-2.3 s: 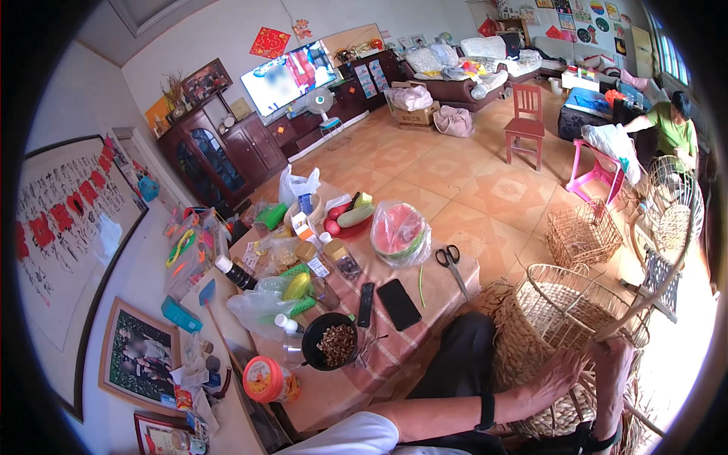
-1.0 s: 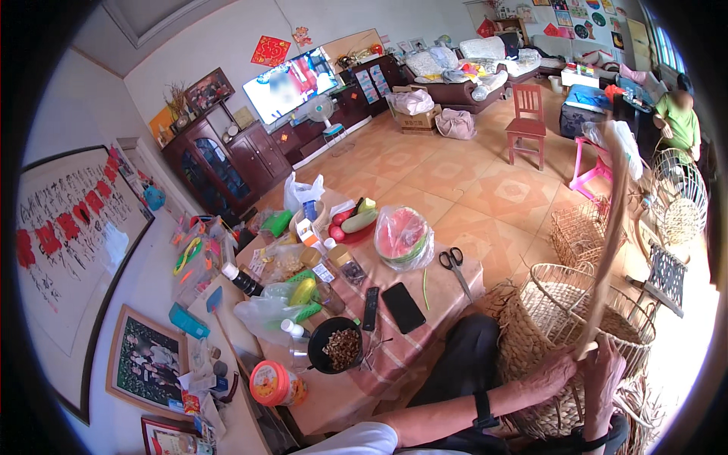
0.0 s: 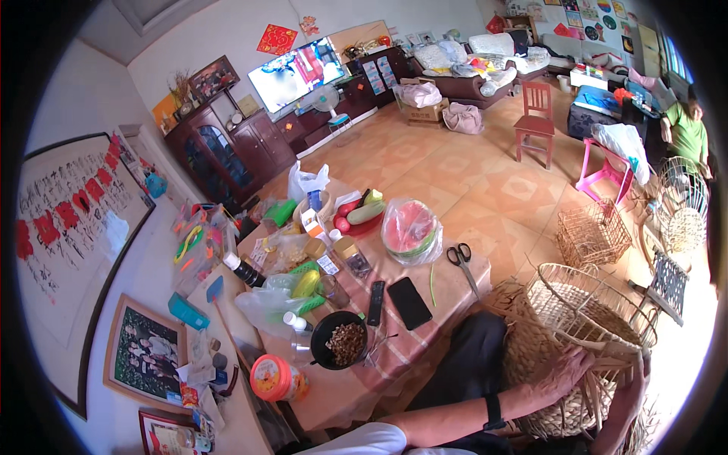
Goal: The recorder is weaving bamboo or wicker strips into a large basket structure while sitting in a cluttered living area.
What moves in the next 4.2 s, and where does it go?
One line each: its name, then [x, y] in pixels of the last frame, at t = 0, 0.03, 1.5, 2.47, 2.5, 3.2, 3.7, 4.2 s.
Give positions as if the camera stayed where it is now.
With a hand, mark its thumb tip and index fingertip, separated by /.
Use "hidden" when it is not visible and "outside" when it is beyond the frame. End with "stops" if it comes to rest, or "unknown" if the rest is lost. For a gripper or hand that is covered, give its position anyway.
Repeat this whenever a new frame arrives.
large round woven basket: [577, 347] [577, 348] [593, 352] [587, 356] [587, 356] [585, 354] [577, 347] [579, 349]
dried straw weaving strip: [601, 350] [600, 352] [585, 404] [579, 404] [580, 404] [650, 368] [652, 342] [659, 345]
left hand: [579, 371]/[589, 356] [579, 371]/[589, 356] [551, 298]/[561, 294] [574, 371]/[589, 364] [574, 372]/[590, 364] [585, 374]/[586, 366] [583, 382]/[601, 354] [581, 383]/[595, 357]
right hand: [633, 361]/[644, 350] [633, 358]/[644, 346] [605, 426]/[600, 425] [567, 444]/[568, 430] [566, 443]/[565, 427] [613, 440]/[610, 431] [633, 348]/[630, 347] [613, 357]/[615, 352]

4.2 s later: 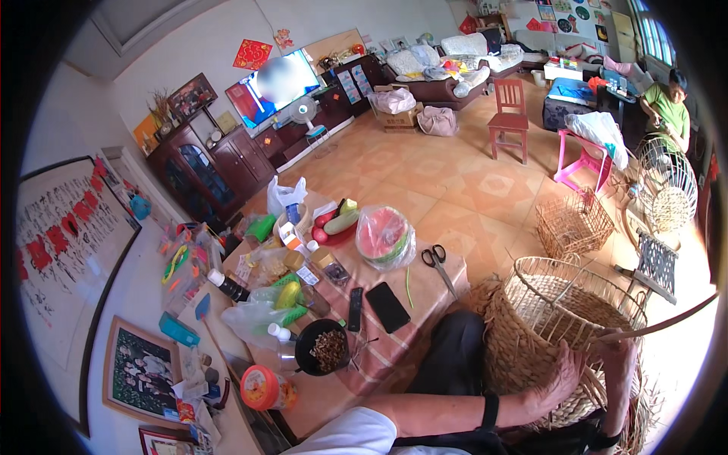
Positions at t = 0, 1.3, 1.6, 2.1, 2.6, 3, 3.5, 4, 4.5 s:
dried straw weaving strip: [648, 328] [584, 318] [592, 335] [588, 324] [591, 346] [598, 353] [604, 381] [614, 376] [648, 362]
left hand: [569, 373]/[581, 346] [580, 367]/[580, 358] [582, 359]/[581, 352] [572, 364]/[578, 354] [570, 363]/[580, 355] [569, 361]/[584, 351] [563, 346]/[581, 341] [565, 351]/[586, 349] [580, 371]/[590, 359]
right hand: [600, 344]/[601, 339] [606, 363]/[611, 360] [613, 372]/[620, 364] [588, 376]/[599, 365] [603, 391]/[605, 385] [615, 378]/[611, 383] [626, 413]/[614, 414] [619, 390]/[608, 394] [652, 420]/[645, 410]

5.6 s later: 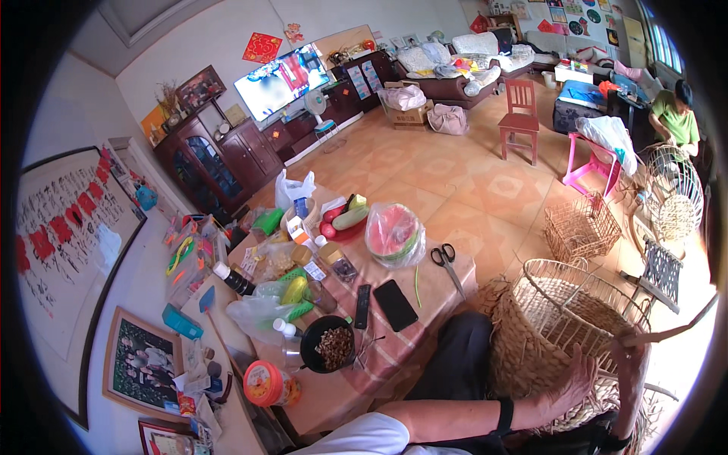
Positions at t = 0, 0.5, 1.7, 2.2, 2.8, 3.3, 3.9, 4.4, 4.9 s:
dried straw weaving strip: [660, 334] [625, 380] [586, 353] [602, 348] [593, 351] [607, 345] [603, 348] [597, 389] [586, 382]
left hand: [584, 382]/[592, 357] [588, 379]/[589, 367] [591, 376]/[594, 363] [598, 374]/[588, 372] [598, 373]/[588, 373] [579, 366]/[564, 369] [566, 350]/[554, 353] [552, 332]/[568, 331] [547, 353]/[565, 347]
right hand: [612, 349]/[618, 343] [602, 353]/[600, 346] [608, 413]/[614, 403] [631, 396]/[631, 389] [621, 371]/[623, 368] [609, 363]/[606, 372] [618, 378]/[613, 383] [638, 423]/[633, 413] [557, 411]/[549, 406]

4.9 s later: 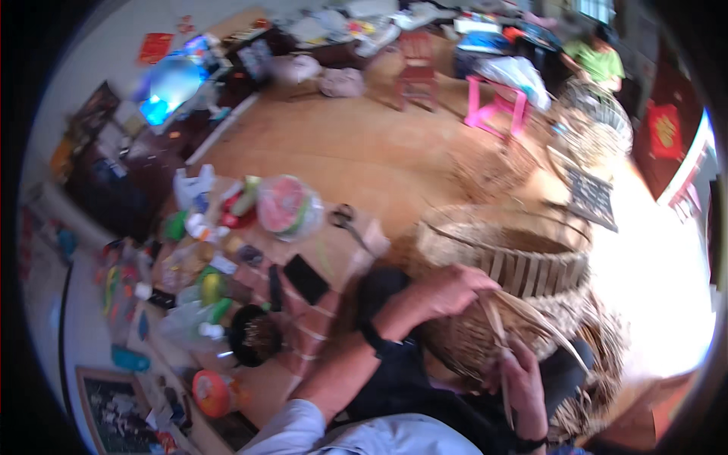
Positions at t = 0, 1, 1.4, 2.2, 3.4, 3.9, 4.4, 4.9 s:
dried straw weaving strip: [529, 316] [566, 257] [570, 218] [482, 252] [511, 292] [523, 286] [537, 317] [520, 323]
left hand: [475, 294]/[494, 285] [492, 292]/[491, 285] [489, 298]/[493, 285] [496, 303]/[501, 288] [488, 304]/[502, 288] [489, 289]/[499, 276] [504, 291]/[501, 285] [502, 300]/[505, 279]
right hand: [506, 352]/[496, 348] [565, 287]/[567, 281] [511, 268]/[521, 268] [507, 272]/[510, 275] [534, 337]/[542, 335] [546, 305]/[545, 312] [550, 332]/[547, 337] [518, 293]/[520, 284]

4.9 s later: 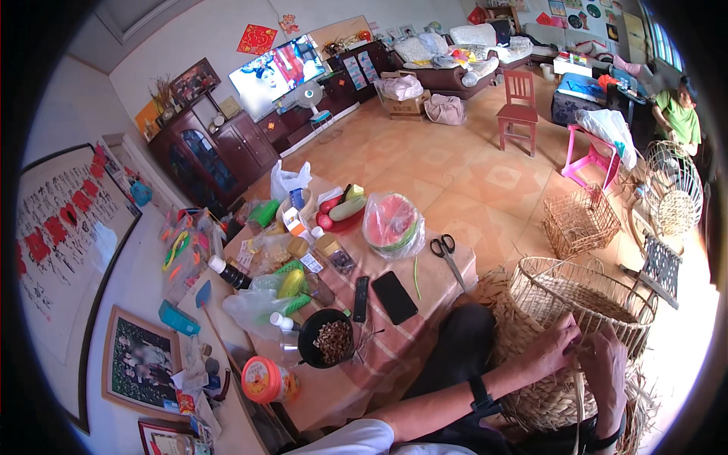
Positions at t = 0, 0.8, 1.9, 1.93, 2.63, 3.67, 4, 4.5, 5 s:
dried straw weaving strip: [579, 381] [581, 375] [614, 368] [657, 351] [633, 315] [576, 368] [560, 321] [581, 332] [560, 317]
left hand: [570, 357]/[577, 338] [574, 348]/[583, 337] [576, 358]/[576, 351] [578, 355]/[574, 350] [572, 353]/[576, 337] [574, 368]/[579, 354] [571, 369]/[576, 351] [568, 367]/[584, 342] [566, 373]/[580, 349]
right hand: [585, 353]/[590, 344] [592, 365]/[597, 364] [647, 388]/[637, 380] [658, 388]/[650, 373] [612, 320]/[607, 324] [590, 335]/[594, 330] [591, 351]/[599, 345] [610, 357]/[613, 363] [597, 362]/[605, 355]

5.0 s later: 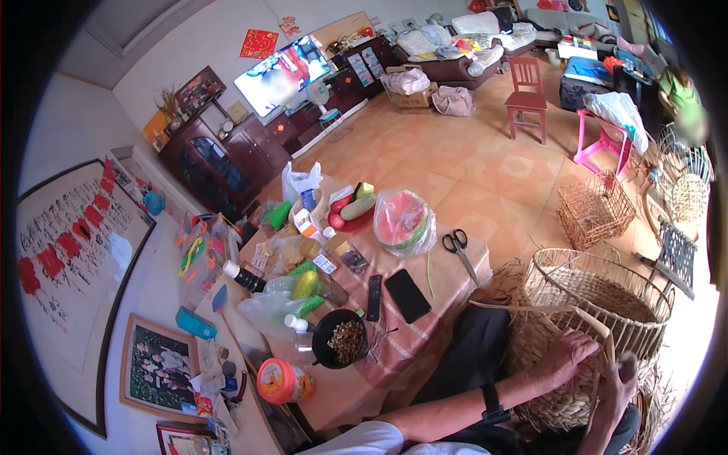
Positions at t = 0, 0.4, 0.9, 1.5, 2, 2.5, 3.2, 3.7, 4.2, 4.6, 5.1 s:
dried straw weaving strip: [574, 313] [575, 310] [575, 310] [600, 343] [615, 367] [588, 393] [649, 367] [650, 295] [613, 339] [613, 323] [614, 343]
left hand: [581, 370]/[596, 346] [580, 370]/[596, 342] [579, 365]/[594, 339] [579, 357]/[596, 338] [579, 355]/[595, 341] [579, 331]/[597, 322] [592, 361]/[599, 348] [589, 384]/[609, 335] [585, 381]/[601, 350] [587, 382]/[601, 354] [604, 366]/[604, 348]
right hand: [612, 360]/[620, 352] [609, 347]/[613, 356] [626, 370]/[619, 373] [633, 385]/[624, 387] [642, 413]/[635, 405] [581, 436]/[574, 432] [624, 368]/[624, 360] [634, 311]/[631, 315] [616, 335]/[624, 335] [625, 348]/[635, 348] [620, 366]/[620, 373]

